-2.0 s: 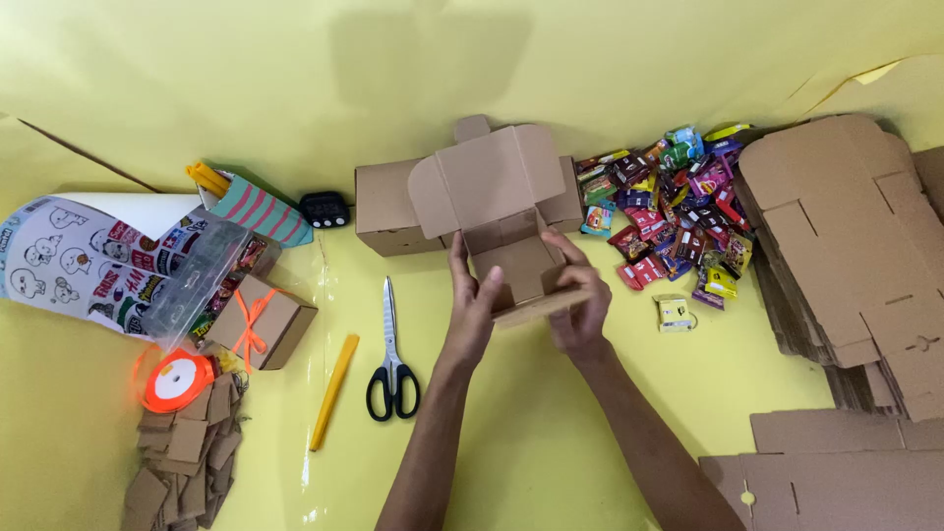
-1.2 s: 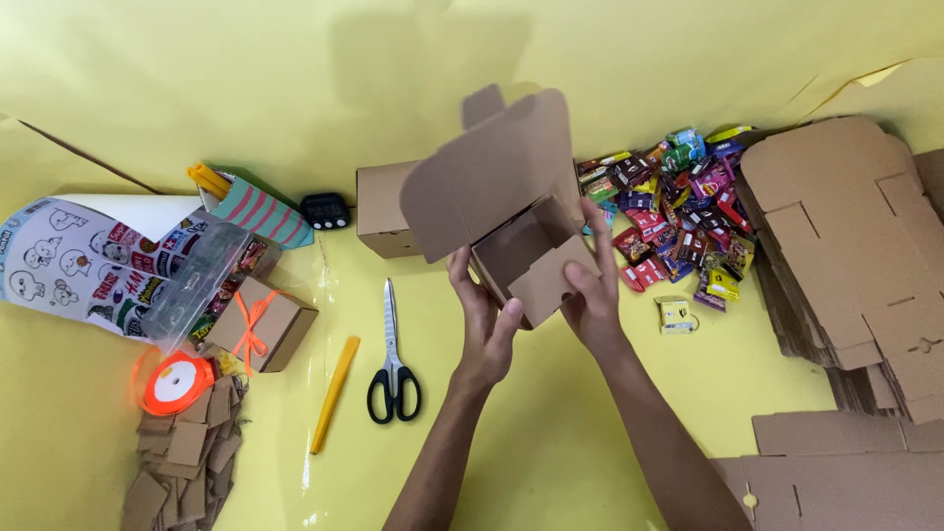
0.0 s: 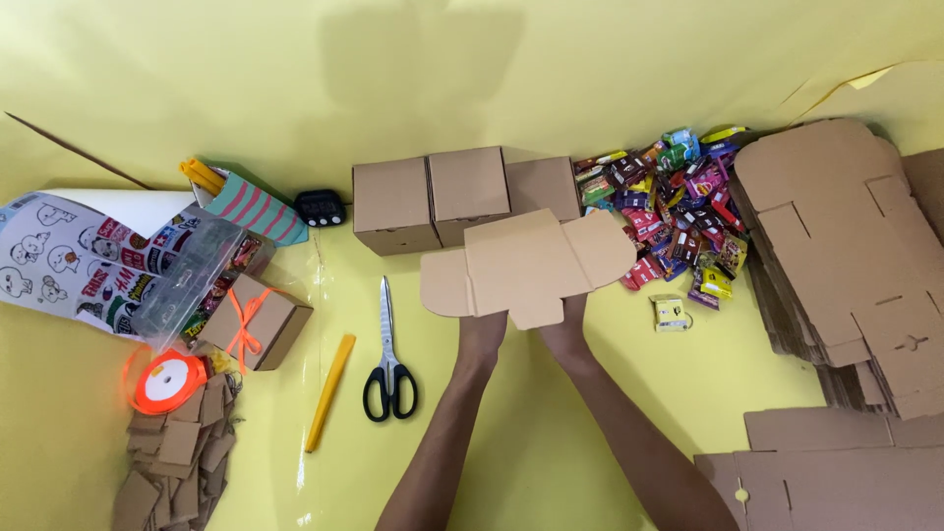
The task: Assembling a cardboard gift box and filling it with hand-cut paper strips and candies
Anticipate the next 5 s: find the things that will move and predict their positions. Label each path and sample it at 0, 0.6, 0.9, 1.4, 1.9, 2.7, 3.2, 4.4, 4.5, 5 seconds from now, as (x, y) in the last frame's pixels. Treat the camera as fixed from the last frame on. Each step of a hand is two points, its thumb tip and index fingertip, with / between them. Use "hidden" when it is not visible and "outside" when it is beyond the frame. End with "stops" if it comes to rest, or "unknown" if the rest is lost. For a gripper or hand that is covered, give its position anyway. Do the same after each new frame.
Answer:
small cardboard box with flap lid: (524, 268) (519, 259) (523, 267) (512, 274) (501, 266) (505, 265) (503, 257) stops
black-handled scissors: (388, 357) (388, 357) (388, 357) (388, 357) (388, 357) (388, 357) (388, 357) (399, 339) (392, 336) (397, 300)
folded yellow paper strip: (329, 392) (329, 392) (329, 392) (329, 392) (329, 392) (329, 392) (329, 392) (329, 392) (329, 392) (350, 339)
left hand: (507, 289)/(491, 255) (499, 286)/(499, 277) (495, 268)/(468, 225) (466, 263)/(450, 248) (476, 263)/(471, 261) (480, 273)/(456, 250) (437, 276)/(442, 281) (382, 288)/(389, 295) (369, 282)/(382, 286) (367, 346)/(344, 340)
right hand: (531, 281)/(544, 240) (550, 272)/(585, 217) (551, 274)/(594, 221) (551, 265)/(585, 228) (538, 270)/(538, 246) (530, 265)/(546, 239) (554, 282)/(564, 275) (401, 363)/(416, 356) (403, 360)/(411, 352) (409, 330)/(415, 314)

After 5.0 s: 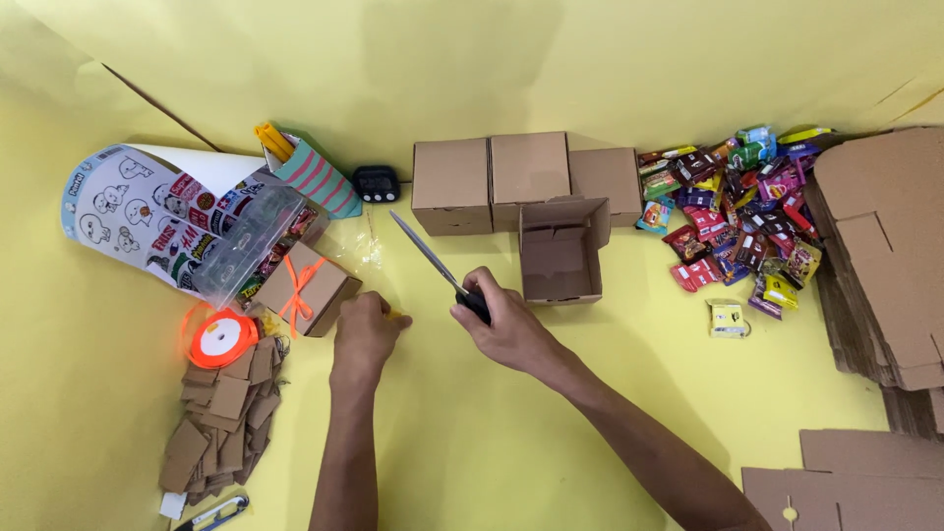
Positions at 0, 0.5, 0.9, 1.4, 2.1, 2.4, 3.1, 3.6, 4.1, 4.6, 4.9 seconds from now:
black-handled scissors: (451, 280) (450, 275) (486, 276) (520, 280) (532, 274) (535, 267) (543, 279) (560, 257) (563, 252) (562, 293) (558, 298)
folded yellow paper strip: (398, 316) (416, 270) (473, 280) (485, 265) (513, 287) (512, 286) (526, 271) (548, 294) (531, 295) (529, 266) (531, 277)
left hand: (411, 325)/(388, 317) (431, 275)/(425, 276) (464, 282)/(473, 279) (481, 273)/(484, 262) (514, 303)/(509, 287) (518, 305)/(511, 281) (511, 276)/(525, 274) (539, 297)/(541, 293) (547, 298)/(540, 292) (519, 273)/(530, 268) (520, 277)/(528, 279)
right hand: (460, 311)/(465, 296) (474, 313)/(457, 276) (488, 339)/(487, 285) (522, 337)/(517, 278) (527, 328)/(530, 273) (529, 315)/(532, 264) (537, 324)/(539, 271) (546, 296)/(551, 253) (551, 297)/(556, 255) (564, 347)/(563, 297) (561, 356)/(553, 304)

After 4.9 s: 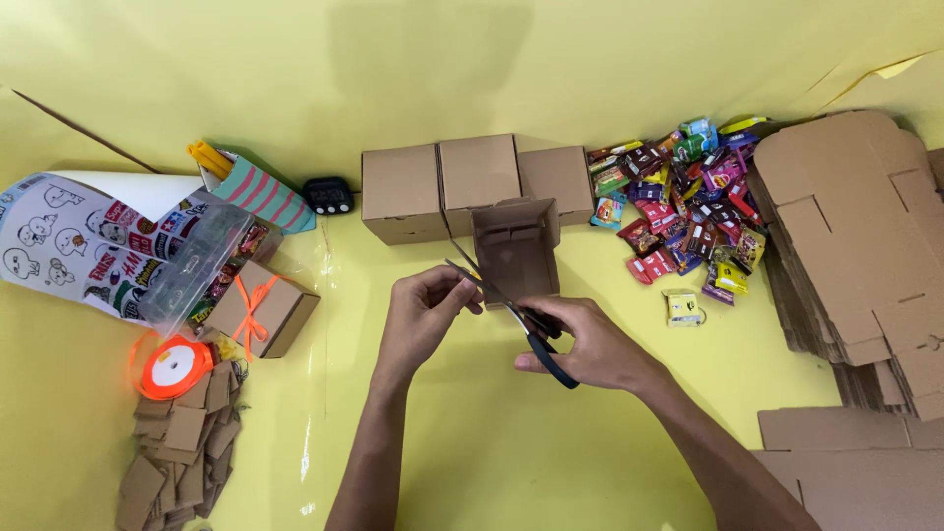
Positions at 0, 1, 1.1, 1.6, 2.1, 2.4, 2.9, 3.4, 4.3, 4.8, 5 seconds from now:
black-handled scissors: (509, 304) (519, 312) (519, 311) (521, 315) stops
folded yellow paper strip: (475, 286) (488, 285) (488, 284) (489, 291) (447, 329) (444, 333) (448, 333) (484, 286) (493, 294) stops
left hand: (473, 284)/(480, 286) (493, 290)/(496, 293) (494, 291)/(498, 293) (495, 293)/(499, 297) (490, 300)/(497, 300) (490, 301)/(497, 302) (491, 305)/(498, 305) (485, 283)/(495, 289) (488, 296)/(496, 302) stops
right hand: (515, 362)/(507, 310) (524, 348)/(512, 325) (523, 347)/(511, 325) (523, 349)/(513, 324) (521, 357)/(512, 328) (523, 359)/(514, 336) (521, 360)/(516, 346) (517, 369)/(516, 338) (520, 356)/(514, 324) stops

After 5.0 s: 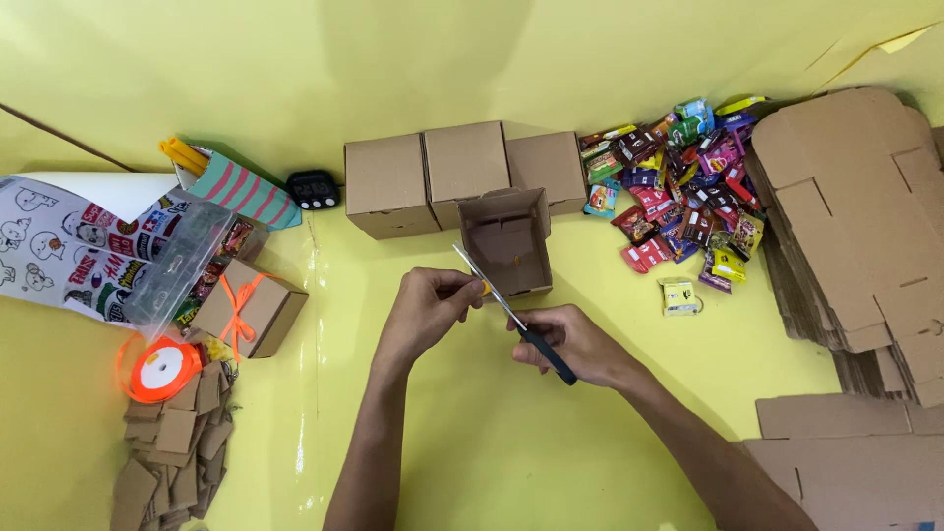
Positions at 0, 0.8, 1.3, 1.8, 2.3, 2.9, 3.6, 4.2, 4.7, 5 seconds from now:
right hand: (511, 354)/(503, 321) (505, 353)/(502, 336) (508, 359)/(509, 341) (508, 363)/(505, 329) (505, 349)/(501, 330) (502, 353)/(500, 320) (503, 351)/(500, 328) (501, 353)/(507, 346) (501, 356)/(509, 352) (500, 359)/(506, 344)

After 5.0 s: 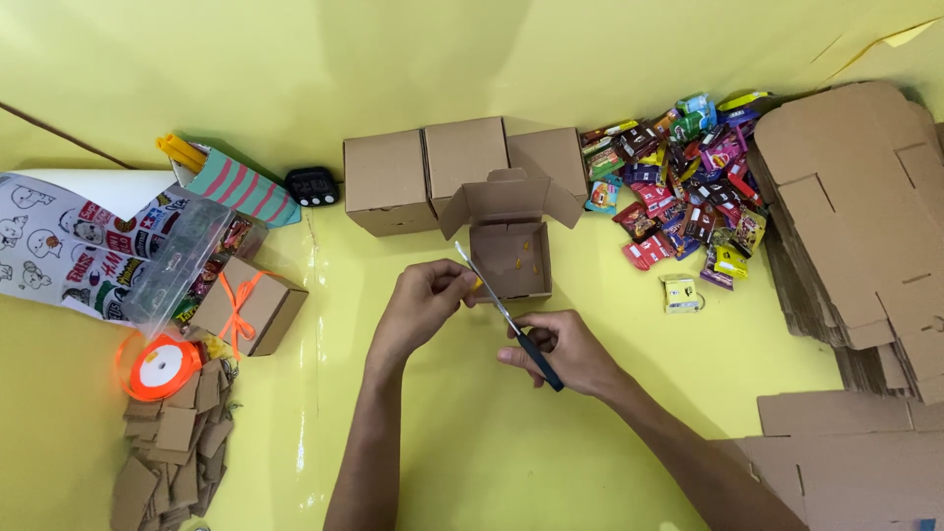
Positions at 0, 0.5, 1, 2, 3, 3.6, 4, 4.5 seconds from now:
left hand: (473, 281)/(480, 284) (462, 273)/(472, 270) (478, 284)/(483, 278) (475, 288)/(483, 279) (474, 284)/(473, 266) (476, 289)/(481, 279) stops
right hand: (501, 357)/(507, 342) (509, 356)/(506, 321) (505, 352)/(499, 322) (506, 348)/(509, 338) (504, 354)/(501, 324) stops

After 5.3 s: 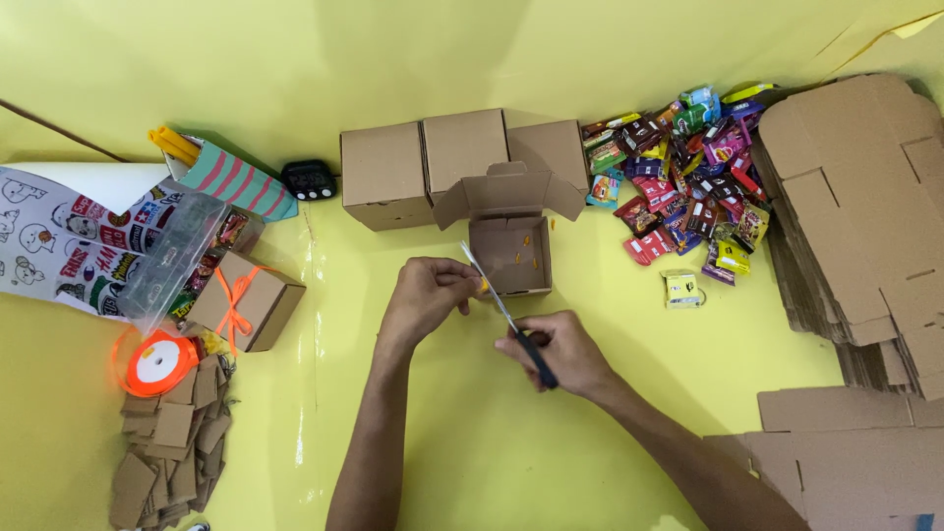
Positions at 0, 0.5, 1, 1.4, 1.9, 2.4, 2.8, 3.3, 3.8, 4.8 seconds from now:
folded yellow paper strip: (482, 286) (474, 275) (482, 281) (480, 282) (482, 279) (481, 281) (479, 283) (473, 271) (474, 268) (481, 278)
left hand: (473, 291)/(478, 281) (469, 278)/(474, 270) (475, 283)/(478, 273) (475, 281)/(479, 274) (475, 281)/(478, 272) (473, 284)/(476, 275) (470, 285)/(474, 276) (461, 274)/(465, 256) (465, 269)/(459, 244) (476, 280)/(462, 257)
right hand: (499, 350)/(506, 351) (498, 352)/(499, 333) (499, 349)/(498, 331) (499, 352)/(498, 330) (498, 343)/(498, 334) (503, 345)/(501, 340) (511, 340)/(509, 337) (502, 349)/(504, 332) (505, 348)/(503, 328) (503, 349)/(500, 326)

